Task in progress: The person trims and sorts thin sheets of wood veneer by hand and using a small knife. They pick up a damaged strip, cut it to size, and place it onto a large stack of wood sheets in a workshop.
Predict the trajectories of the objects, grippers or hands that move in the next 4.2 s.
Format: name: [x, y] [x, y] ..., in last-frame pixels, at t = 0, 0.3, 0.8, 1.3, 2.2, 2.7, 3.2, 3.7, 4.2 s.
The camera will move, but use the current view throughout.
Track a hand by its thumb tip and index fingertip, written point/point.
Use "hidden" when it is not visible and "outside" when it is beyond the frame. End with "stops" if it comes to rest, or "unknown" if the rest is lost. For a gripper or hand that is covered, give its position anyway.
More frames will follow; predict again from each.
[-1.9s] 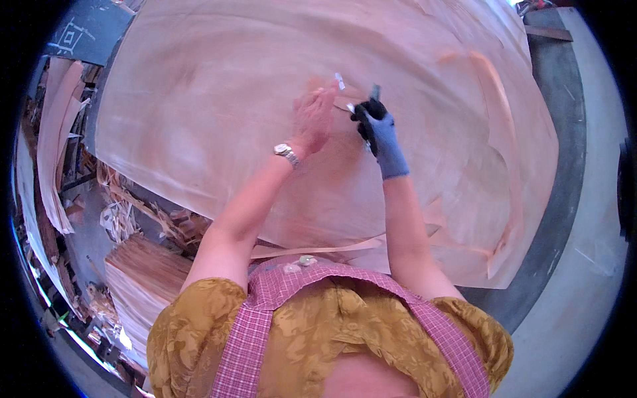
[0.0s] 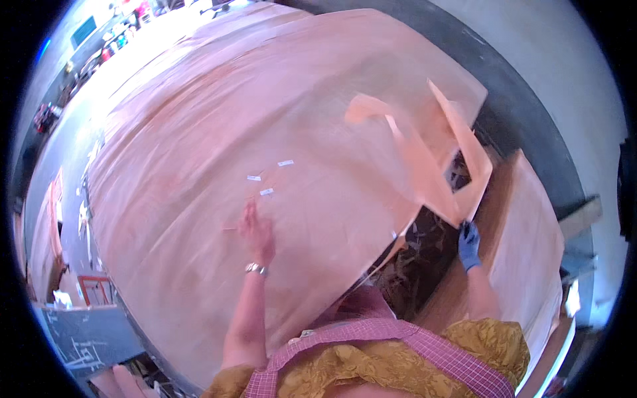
small knife: [465, 225] [412, 317] [367, 356] outside hidden hidden hidden hidden hidden
long bent veneer strip: [446, 204] [407, 297] [354, 342] [349, 343] stops
large taped veneer sheet: [269, 189] [269, 189] [269, 189] [269, 189] [269, 189] [217, 254] [159, 286] [213, 319] [225, 359]
thin bamboo stick: hidden hidden hidden hidden [346, 383] [226, 307] [208, 289] hidden hidden
left hand: [266, 223]/[250, 207] [199, 301]/[185, 293] [167, 348]/[153, 339] [191, 347]/[180, 331] [183, 335]/[180, 320] [113, 226]/[117, 226] [107, 253]/[109, 248] [245, 378]/[243, 372] outside
right hand: [461, 228]/[462, 227] [414, 317]/[414, 314] [366, 361]/[365, 355] outside outside [193, 381]/[199, 378] [186, 371]/[191, 369] [185, 366]/[194, 364] [206, 372]/[205, 369]

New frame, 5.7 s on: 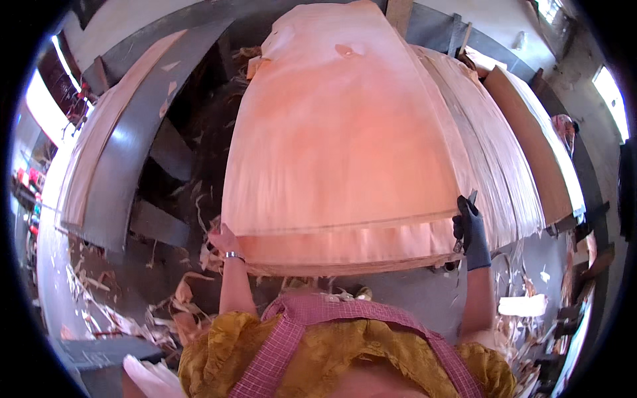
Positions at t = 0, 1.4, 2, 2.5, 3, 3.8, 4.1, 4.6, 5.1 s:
small knife: [472, 199] [464, 231] hidden hidden hidden hidden hidden [479, 253] [413, 145]
large taped veneer sheet: [338, 134] [354, 146] [348, 175] [347, 186] [352, 212] [369, 170] [356, 149] stops
thin bamboo stick: hidden hidden hidden hidden hidden [456, 265] [465, 275] [465, 166] [401, 97]
left hand: [239, 219]/[235, 225] [274, 230]/[277, 228] [264, 241]/[264, 244] [265, 252]/[260, 257] [262, 256]/[262, 256] [319, 250]/[312, 240] [407, 257]/[413, 239] [402, 250]/[406, 235] [290, 256]/[292, 240]
right hand: [470, 204]/[467, 208] [458, 230]/[460, 226] [452, 242]/[455, 234] [450, 250]/[455, 242] [451, 250]/[457, 244] [449, 271]/[453, 273] [461, 288]/[461, 295] [470, 254]/[471, 256] [406, 145]/[406, 154]

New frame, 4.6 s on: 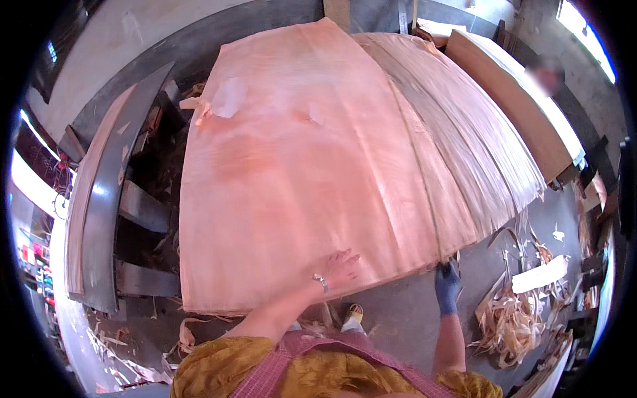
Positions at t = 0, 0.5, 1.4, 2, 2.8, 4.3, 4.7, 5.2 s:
small knife: [457, 261] [345, 153] [249, 289] hidden hidden [93, 273] [83, 274] [84, 270]
thin bamboo stick: [419, 159] [319, 102] [234, 177] [302, 161] [305, 162] [74, 239] [73, 258] [74, 254]
curled veneer scrap: [199, 107] [199, 107] [199, 107] [200, 104] [174, 188] hidden hidden hidden
large veneer sheet with hole: [88, 174] [88, 174] [88, 174] [88, 174] [88, 174] [88, 174] [88, 174] [72, 243]
left hand: [357, 275]/[360, 256] [240, 298]/[239, 283] [220, 278]/[226, 260] [217, 130]/[216, 120] [170, 211]/[169, 210] [101, 315]/[104, 315] [83, 293]/[86, 297] [79, 287]/[81, 293]
right hand: [444, 265]/[447, 265] [338, 155]/[339, 165] [241, 284]/[242, 289] [259, 304]/[261, 307] [254, 300]/[259, 306] [92, 274]/[94, 278] [82, 277]/[84, 267] [84, 273]/[85, 264]

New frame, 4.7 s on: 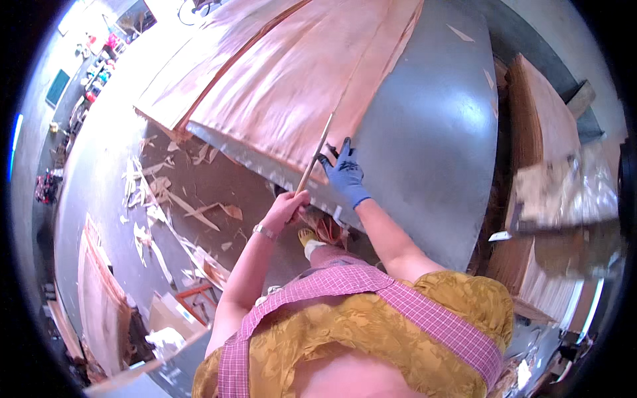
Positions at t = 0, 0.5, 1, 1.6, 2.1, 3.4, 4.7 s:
small knife: [331, 151] [320, 139] [247, 70] [246, 87] [361, 83] [453, 264] hidden
thin bamboo stick: [336, 107] [297, 88] hidden hidden hidden hidden [449, 255]
large veneer sheet with hole: [304, 80] [308, 68] [278, 49] [245, 35] [270, 33] [402, 96] [449, 170]
left hand: [309, 192]/[309, 203] [263, 155]/[257, 168] [248, 144]/[245, 139] [237, 121]/[239, 126] [237, 114]/[260, 116] [254, 148]/[259, 151] [360, 198]/[362, 179]
right hand: [327, 157]/[346, 143] [317, 145]/[335, 133] [238, 74]/[251, 68] [236, 87]/[246, 89] [344, 89]/[341, 90] [452, 256]/[452, 265] [441, 272]/[435, 274]

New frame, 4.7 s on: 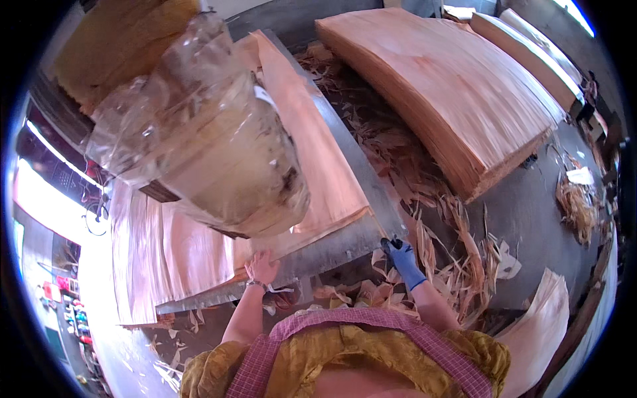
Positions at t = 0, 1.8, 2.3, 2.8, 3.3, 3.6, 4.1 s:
thin bamboo stick: [378, 227] [254, 201] [237, 179] [255, 198] hidden hidden hidden
large veneer sheet with hole: [314, 179] [295, 164] [282, 164] [276, 196] stops
narrow veneer sheet with knot: [532, 333] [532, 333] [532, 333] [532, 333] [532, 333] [532, 333] [539, 365]
left hand: [279, 263]/[269, 250] [252, 236]/[257, 242] [245, 240]/[252, 245] [269, 245]/[255, 236] [371, 234]/[363, 211] [354, 223]/[352, 202] [405, 222]/[402, 213]
right hand: [386, 244]/[387, 249] [402, 199]/[405, 210] [395, 191]/[397, 197] [405, 309]/[409, 310] [405, 368]/[409, 369] [475, 370]/[479, 383] [466, 372]/[469, 379]

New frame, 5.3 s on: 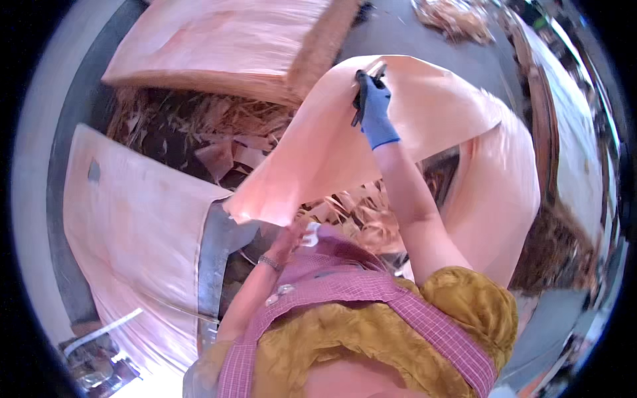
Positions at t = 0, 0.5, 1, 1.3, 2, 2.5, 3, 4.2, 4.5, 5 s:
small knife: [376, 72] [182, 14] [179, 31] [182, 78] [91, 123] [57, 193] [89, 193] [88, 185] stops
narrow veneer sheet with knot: [348, 124] [210, 93] [142, 114] [136, 137] [121, 194] [107, 253] [154, 245] [151, 244] [155, 235] [159, 227]
left hand: [311, 227]/[312, 227] [201, 140]/[209, 126] [69, 173]/[70, 169] [39, 162]/[42, 160] [75, 305]/[75, 304] [93, 334]/[94, 333] [150, 269]/[151, 269] [106, 219]/[108, 217] [113, 204]/[115, 202] [111, 202]/[114, 204]
right hand: [356, 73]/[359, 82] [162, 33]/[167, 38] [185, 44]/[177, 35] [192, 88]/[175, 75] [92, 125]/[90, 124] [61, 195]/[59, 196] [88, 191]/[87, 193] [88, 187]/[92, 185] [90, 183]/[93, 181] [91, 186]/[91, 187]

